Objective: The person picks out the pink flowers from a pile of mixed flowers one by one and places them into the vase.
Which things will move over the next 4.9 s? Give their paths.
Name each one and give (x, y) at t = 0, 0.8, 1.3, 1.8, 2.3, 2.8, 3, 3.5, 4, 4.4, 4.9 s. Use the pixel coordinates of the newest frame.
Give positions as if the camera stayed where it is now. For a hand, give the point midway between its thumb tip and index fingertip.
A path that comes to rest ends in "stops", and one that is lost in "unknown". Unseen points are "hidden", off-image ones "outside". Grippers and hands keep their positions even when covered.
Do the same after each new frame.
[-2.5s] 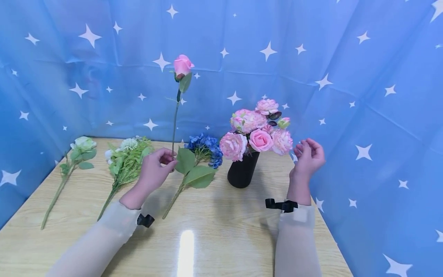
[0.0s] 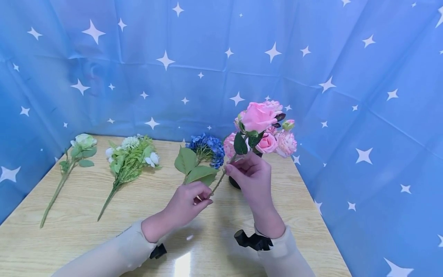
long-stemmed pink rose: (242, 144) (271, 138) (301, 131) (316, 133) (329, 138) (335, 140) (335, 142) (323, 137) (307, 133) (301, 132) (296, 133)
left hand: (217, 201) (219, 205) (230, 191) (244, 168) (251, 164) stops
right hand: (235, 166) (260, 158) (285, 148) (298, 144) (307, 142) (311, 142) (311, 142) (304, 140) (292, 137) (289, 137) (283, 137)

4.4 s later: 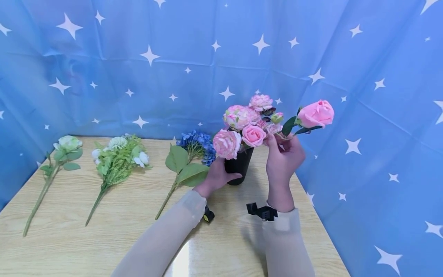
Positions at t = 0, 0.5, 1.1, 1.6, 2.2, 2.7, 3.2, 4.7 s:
long-stemmed pink rose: (291, 126) (286, 128) (285, 126) (290, 126) (292, 125) (301, 126) (264, 130) hidden
right hand: (278, 132) (273, 132) (273, 131) (277, 131) (277, 130) (283, 129) (260, 136) unknown

